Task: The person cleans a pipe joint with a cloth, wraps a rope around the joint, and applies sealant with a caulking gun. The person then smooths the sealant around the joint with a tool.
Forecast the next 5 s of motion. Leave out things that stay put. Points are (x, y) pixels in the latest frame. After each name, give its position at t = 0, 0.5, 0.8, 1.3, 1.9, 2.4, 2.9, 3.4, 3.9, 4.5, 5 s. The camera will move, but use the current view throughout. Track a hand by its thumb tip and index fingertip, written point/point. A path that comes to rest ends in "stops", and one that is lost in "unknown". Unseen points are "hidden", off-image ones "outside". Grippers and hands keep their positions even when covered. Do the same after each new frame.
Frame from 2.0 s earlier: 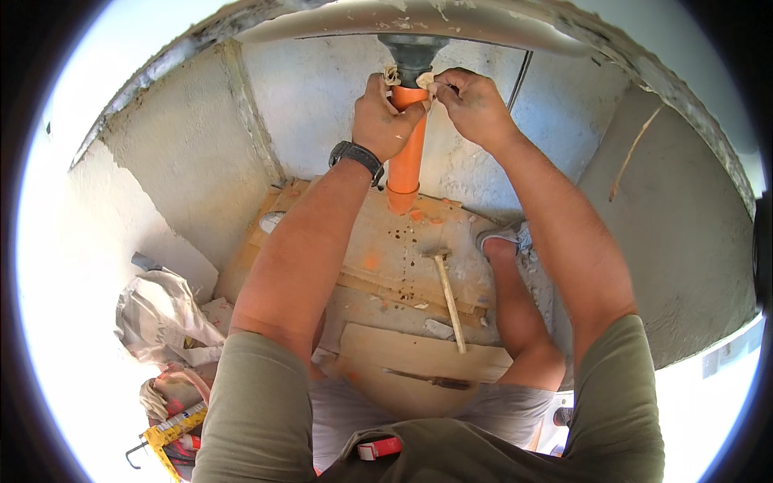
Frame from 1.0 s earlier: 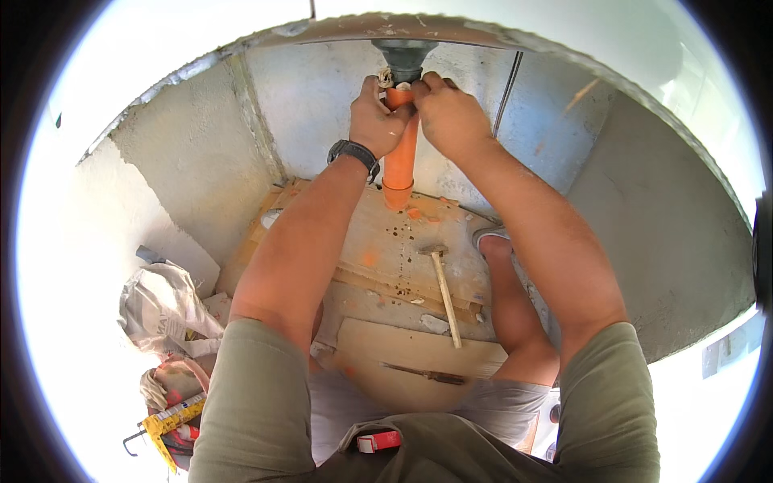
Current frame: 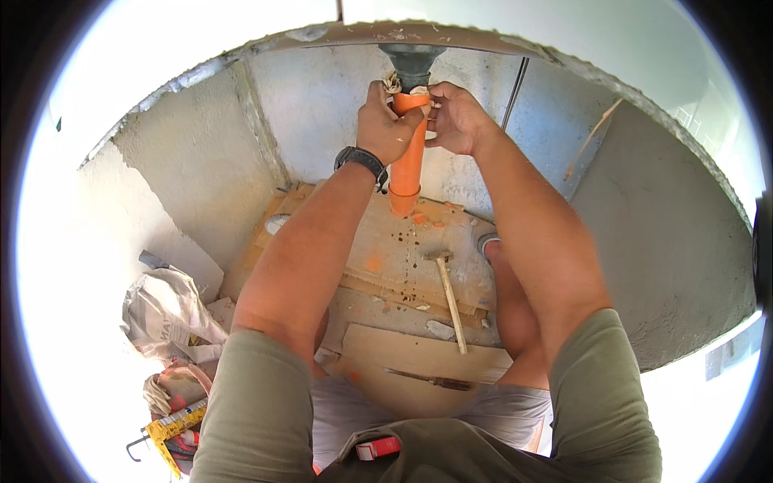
left hand: (419, 111)/(397, 93) (422, 109)/(404, 87) (423, 110)/(408, 91) (414, 114)/(390, 90) (411, 116)/(389, 91) (419, 115)/(386, 87) (426, 122)/(398, 95) (422, 122)/(396, 90) (418, 122)/(397, 89) (420, 126)/(395, 97) (424, 133)/(410, 97)
right hand: (427, 88)/(414, 94) (431, 88)/(411, 90) (429, 87)/(409, 88) (424, 94)/(425, 92) (421, 116)/(414, 103) (416, 95)/(433, 89) (411, 92)/(406, 95) (412, 91)/(405, 95) (408, 91)/(414, 93) (409, 93)/(408, 93) (402, 100)/(414, 85)

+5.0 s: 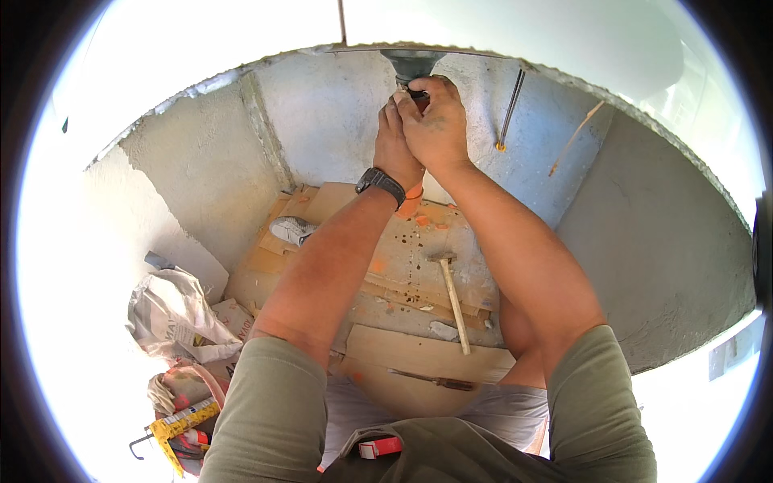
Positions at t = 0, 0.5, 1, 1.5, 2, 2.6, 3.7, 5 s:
left hand: (426, 136)/(412, 101) (411, 110)/(404, 93) (406, 101)/(420, 101) (407, 97)/(419, 102) (395, 91)/(415, 93) (402, 94)/(412, 99) (415, 126)/(398, 93) (418, 122)/(394, 94)
right hand: (404, 103)/(416, 89) (423, 99)/(423, 92) (424, 96)/(433, 89) (410, 88)/(420, 99) (422, 95)/(422, 94) (417, 95)/(416, 102) (418, 117)/(422, 99) (415, 108)/(423, 97)

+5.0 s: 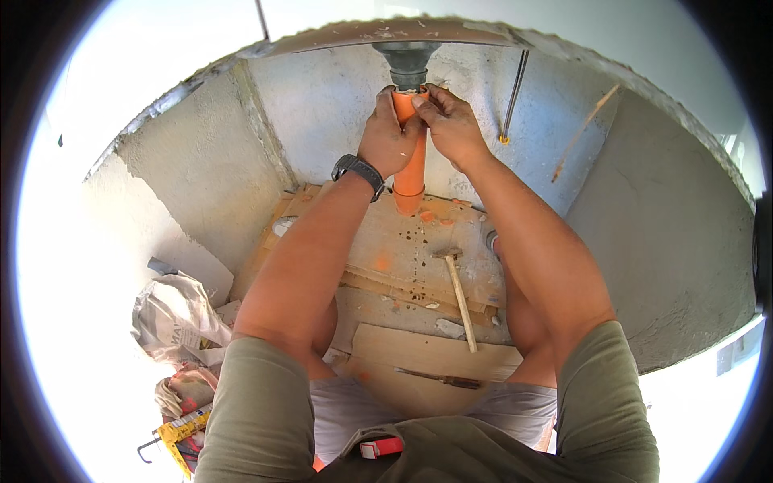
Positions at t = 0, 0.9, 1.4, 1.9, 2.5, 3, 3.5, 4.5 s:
yellow caulking gun with sealant tube: (186, 426) (186, 426) (186, 426) (186, 426) (186, 426) (186, 426) (191, 424) (164, 412)
left hand: (416, 117)/(391, 89) (415, 111)/(389, 83) (417, 113)/(392, 86) (425, 126)/(382, 95) (389, 277)/(360, 245) (344, 347)/(321, 316) (198, 418)/(191, 407) (194, 450)/(165, 403)
right hand: (413, 102)/(421, 91) (411, 95)/(417, 92) (420, 116)/(428, 100) (450, 213)/(452, 201) (481, 308)/(478, 303) (479, 310)/(476, 308) (481, 309)/(478, 301) (460, 317)/(461, 310)

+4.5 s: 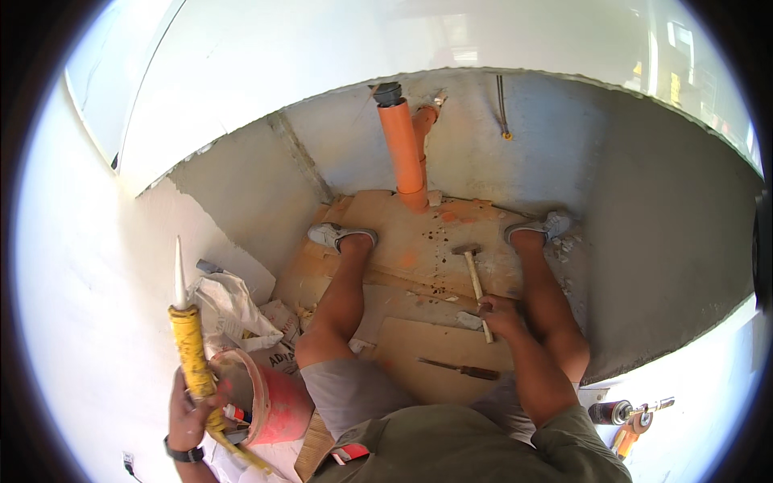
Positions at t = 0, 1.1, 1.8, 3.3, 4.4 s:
yellow caulking gun with sealant tube: (196, 368) (516, 252) (568, 211) (536, 130) (541, 124)
left hand: (216, 404)/(199, 365) (522, 225)/(519, 225) (531, 152)/(529, 158) (472, 89)/(484, 96) (475, 86)/(489, 92)
right hand: (480, 310)/(482, 303) (516, 322)/(527, 300) (600, 295)/(584, 287) (594, 191)/(584, 211) (609, 183)/(592, 200)

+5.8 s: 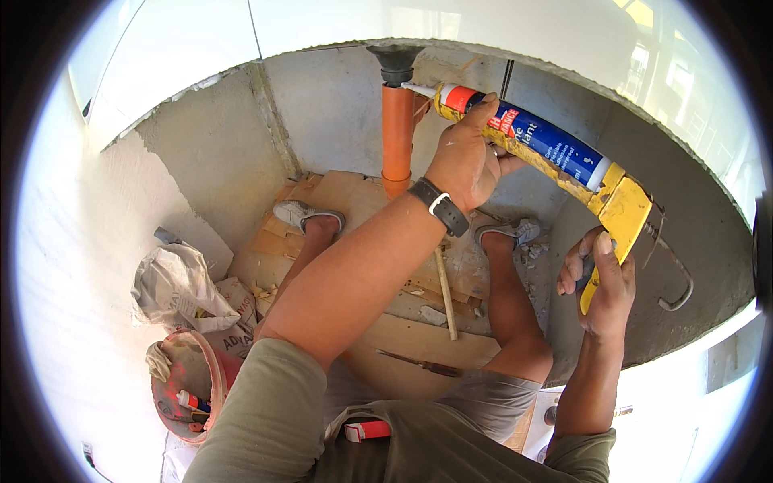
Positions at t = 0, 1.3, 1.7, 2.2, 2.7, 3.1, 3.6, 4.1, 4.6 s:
yellow caulking gun with sealant tube: (558, 158) (527, 153) (466, 172) (331, 172) (321, 165) (315, 171) (316, 167) (315, 167) (318, 176)
left hand: (492, 97)/(503, 106) (449, 94)/(468, 96) (397, 101)/(435, 100) (335, 114)/(381, 121) (331, 112)/(376, 117) (331, 112)/(379, 120) (335, 114)/(375, 123) stops
right hand: (606, 231)/(587, 247) (574, 234)/(563, 254) (478, 277)/(499, 250) (315, 312)/(357, 283) (306, 298)/(343, 274) (304, 294)/(334, 273) (290, 295)/(326, 279) (290, 297)/(324, 283) (297, 311)/(331, 296)

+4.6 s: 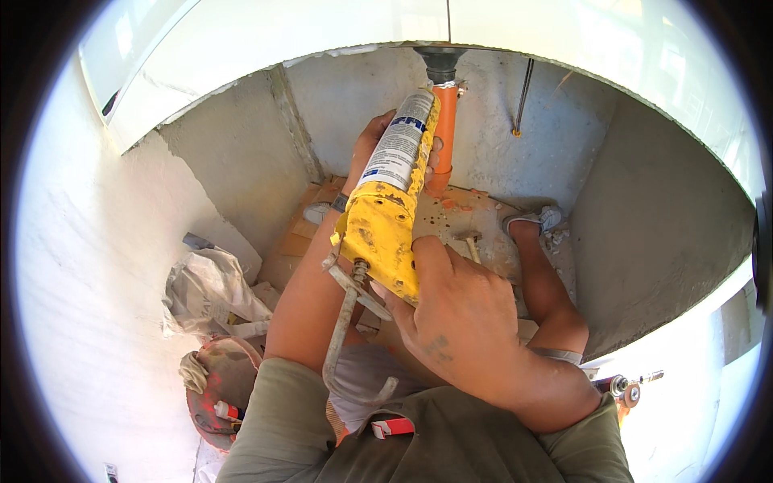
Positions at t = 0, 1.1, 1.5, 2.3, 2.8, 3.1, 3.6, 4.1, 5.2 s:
yellow caulking gun with sealant tube: (394, 163) (427, 176) (445, 194) (431, 285) (440, 275) (456, 272) (472, 280) (473, 281) (443, 300)
left hand: (391, 113)/(436, 120) (409, 117)/(455, 127) (420, 125)/(461, 137) (414, 235)/(413, 233) (441, 295)/(417, 275) (229, 363)/(230, 355) (270, 390)/(270, 390) (306, 403)/(309, 401) (260, 395)/(264, 385)
right hand: (387, 291)/(426, 271) (425, 305)/(464, 280) (449, 323)/(477, 283) (473, 349)/(465, 310) (441, 300)/(451, 286) (449, 291)/(464, 279) (472, 280)/(487, 266) (478, 273)/(489, 261) (472, 321)/(483, 315)

